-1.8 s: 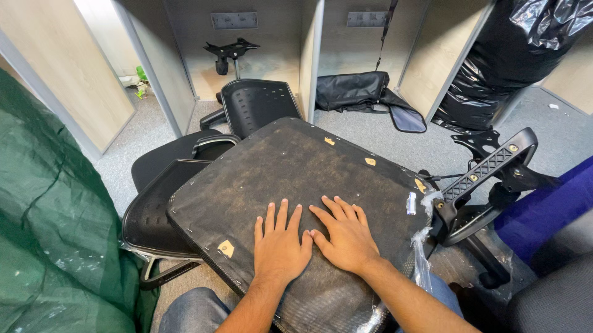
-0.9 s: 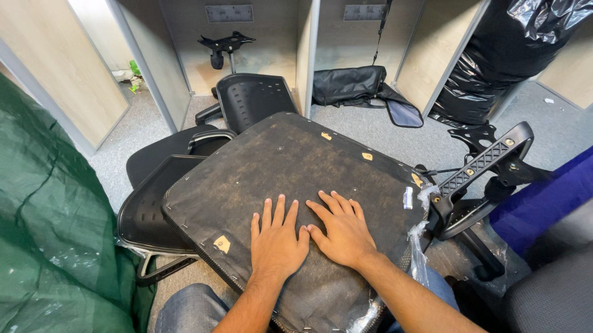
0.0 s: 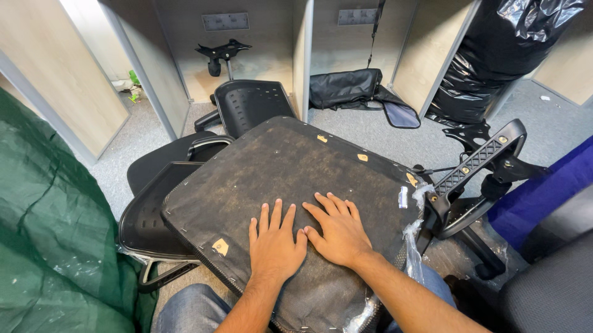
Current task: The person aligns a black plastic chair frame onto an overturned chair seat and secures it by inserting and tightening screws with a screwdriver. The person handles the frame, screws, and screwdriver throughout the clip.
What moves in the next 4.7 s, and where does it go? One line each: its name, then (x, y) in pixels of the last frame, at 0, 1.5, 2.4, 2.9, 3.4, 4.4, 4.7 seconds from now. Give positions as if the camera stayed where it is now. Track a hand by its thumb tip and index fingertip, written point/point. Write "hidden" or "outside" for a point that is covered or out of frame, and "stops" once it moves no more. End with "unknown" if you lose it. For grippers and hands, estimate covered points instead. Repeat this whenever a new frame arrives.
black plastic armrest frame: (475, 178) (475, 178) (475, 178) (475, 178) (478, 168) (527, 167) (529, 184)
left hand: (301, 231)/(290, 206) (426, 219)/(419, 195) (390, 193)/(369, 165) (399, 192)/(371, 160) (400, 197)/(372, 161) stops
right hand: (308, 230)/(308, 204) (420, 163)/(396, 159) (496, 150)/(476, 156) (476, 162)/(468, 168) (448, 171)/(449, 178) (486, 141)/(507, 155) (493, 143)/(509, 160)

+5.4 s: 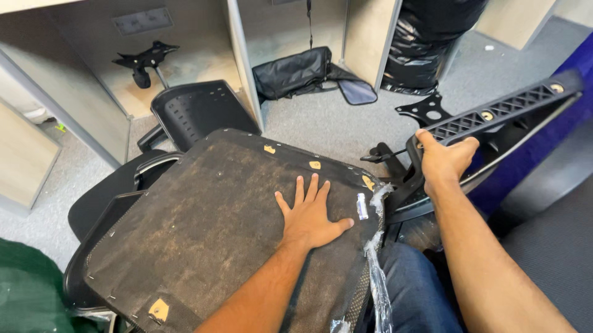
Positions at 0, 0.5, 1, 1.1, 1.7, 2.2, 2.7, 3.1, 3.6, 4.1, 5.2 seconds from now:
black plastic armrest frame: (491, 139) (469, 71) (280, 270) (269, 310) (199, 329) outside outside outside outside outside outside
left hand: (350, 226)/(323, 184) (350, 273)/(338, 232) (131, 242)/(201, 225) (25, 248)/(121, 222) outside outside outside outside outside outside outside
right hand: (420, 131)/(463, 136) (406, 154)/(435, 111) outside/(313, 310) outside outside outside outside outside outside outside outside

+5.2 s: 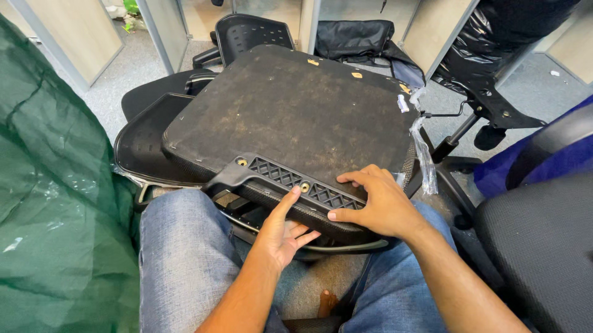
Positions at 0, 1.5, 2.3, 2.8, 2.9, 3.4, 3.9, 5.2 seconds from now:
left hand: (296, 190)/(308, 197) (271, 171)/(276, 171) (267, 174)/(272, 176) (267, 173)/(272, 180) (267, 173)/(270, 180) (268, 174)/(263, 180) (268, 173)/(270, 178) (317, 200)/(291, 200)
right hand: (333, 220)/(340, 182) (384, 134)/(390, 130) (379, 143)/(397, 130) (378, 149)/(402, 136) (377, 150)/(396, 138) (387, 161)/(408, 159) (387, 158)/(409, 148) (390, 234)/(416, 206)

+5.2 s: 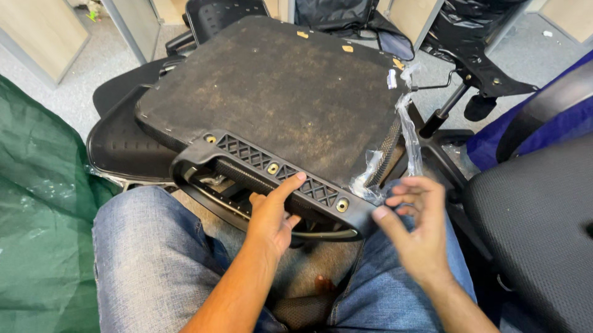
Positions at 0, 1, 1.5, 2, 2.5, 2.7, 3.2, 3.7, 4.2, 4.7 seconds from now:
left hand: (300, 178)/(274, 180) (292, 169)/(259, 181) (285, 170)/(266, 182) (284, 169)/(262, 182) (283, 169)/(262, 184) (252, 154)/(259, 165) (236, 146)/(237, 155) (239, 146)/(243, 154) (241, 148)/(247, 156) (241, 147)/(248, 155)
right hand: (378, 210)/(406, 179) (350, 227)/(364, 189) (343, 226)/(357, 188) (341, 225)/(355, 187) (340, 225)/(351, 187) (340, 225)/(352, 188) (343, 226)/(355, 189) (346, 223)/(357, 189) (346, 224)/(354, 188) (343, 226)/(352, 188)

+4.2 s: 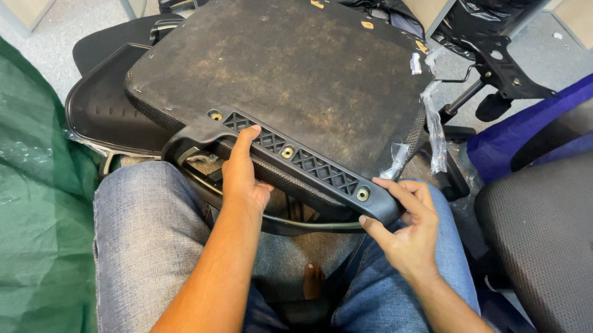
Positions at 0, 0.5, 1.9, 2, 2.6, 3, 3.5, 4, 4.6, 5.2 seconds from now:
black plastic armrest frame: (281, 172) (280, 171) (281, 169) (282, 170) (284, 169) (285, 169) (276, 166) (265, 161) stops
left hand: (255, 128)/(259, 137) (254, 127)/(259, 136) (254, 127)/(257, 137) (256, 129)/(257, 137) (286, 143)/(254, 154) (336, 167)/(289, 174) (330, 166)/(285, 172) (316, 164)/(281, 161) (314, 161)/(296, 154) (315, 161)/(290, 152)
right hand: (363, 219)/(376, 182) (361, 222)/(375, 182) (366, 218)/(380, 179) (366, 218)/(380, 180) (361, 220)/(378, 180) (363, 220)/(384, 175) (451, 205)/(486, 172) (540, 253)/(577, 228) (526, 299)/(554, 256) (550, 269)/(553, 246)

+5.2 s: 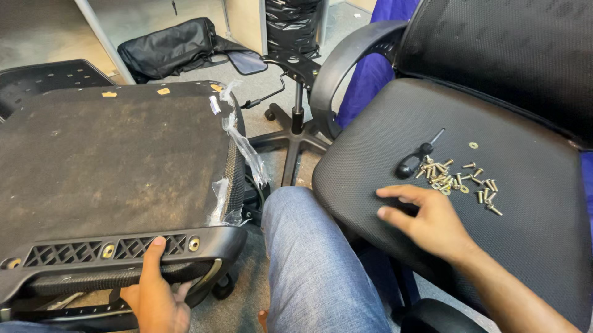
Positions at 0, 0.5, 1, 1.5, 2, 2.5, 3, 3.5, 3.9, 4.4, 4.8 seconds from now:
black plastic armrest frame: (108, 269) (110, 271) (114, 269) (117, 272) (120, 269) (120, 272) (119, 275) stops
black-handled screwdriver: (420, 154) (415, 148) (402, 137) (394, 127) (444, 152) (431, 164) stops
small metal screw: hidden hidden (431, 169) (376, 119) (405, 134) (352, 140) (224, 230) (203, 242) (194, 255) stops
left hand: (162, 242)/(144, 243) (161, 242)/(149, 249) (165, 241)/(141, 265) (166, 241)/(147, 257) (170, 239)/(147, 260) (169, 243)/(143, 257) (174, 242)/(144, 261) (173, 240)/(142, 268) stops
right hand: (382, 213)/(380, 193) (427, 175)/(425, 166) (431, 166)/(432, 160) (375, 119)/(376, 112) (407, 135)/(407, 133) (345, 143)/(348, 137) (228, 230)/(220, 219) (208, 240)/(200, 227) (198, 258)/(186, 249) (199, 257)/(191, 247) (198, 260)/(191, 250)

